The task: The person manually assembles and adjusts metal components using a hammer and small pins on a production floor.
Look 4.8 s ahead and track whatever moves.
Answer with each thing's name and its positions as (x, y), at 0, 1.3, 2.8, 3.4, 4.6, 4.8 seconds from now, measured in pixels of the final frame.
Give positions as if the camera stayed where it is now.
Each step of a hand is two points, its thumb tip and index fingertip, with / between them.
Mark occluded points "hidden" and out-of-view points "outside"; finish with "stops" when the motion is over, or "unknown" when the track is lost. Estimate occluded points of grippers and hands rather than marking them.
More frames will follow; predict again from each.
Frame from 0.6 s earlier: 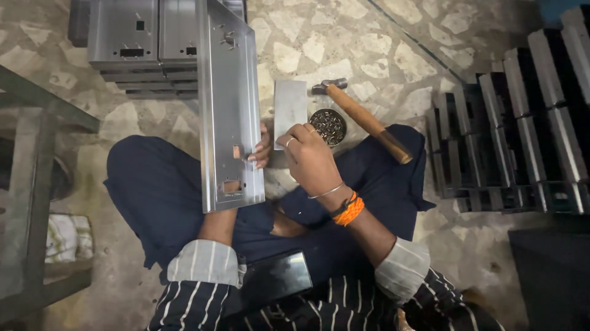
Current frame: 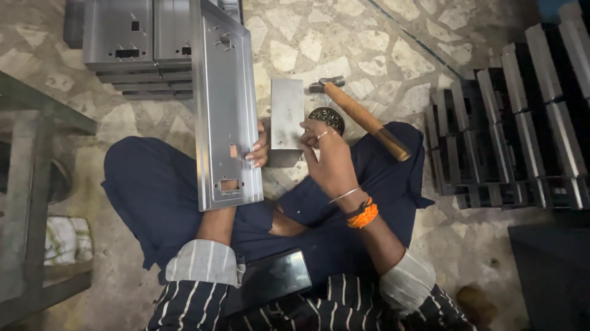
long silver sheet-metal panel: (228, 101) (287, 81) (292, 85) stops
left hand: (234, 126)/(260, 129) (281, 98)/(275, 85) (287, 103)/(279, 87) (286, 106)/(279, 89) (286, 106)/(280, 96) (287, 108)/(281, 96)
right hand: (302, 147)/(303, 125) (313, 171)/(312, 162) (316, 172)/(314, 163) (317, 172)/(314, 164) (337, 134)/(338, 131) (351, 106)/(357, 96)

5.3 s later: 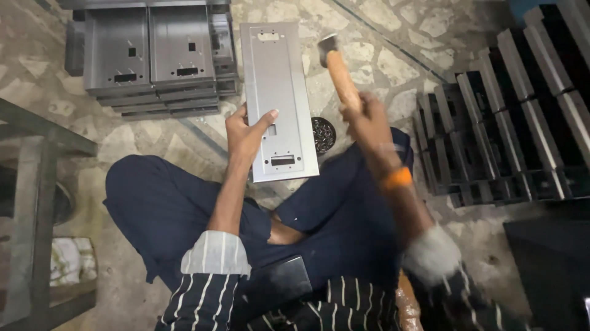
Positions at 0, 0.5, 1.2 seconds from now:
wooden-handled hammer: (350, 97) (341, 169) (322, 176)
right hand: (340, 107)/(347, 101) (330, 194)/(343, 188) (320, 197)/(337, 192)

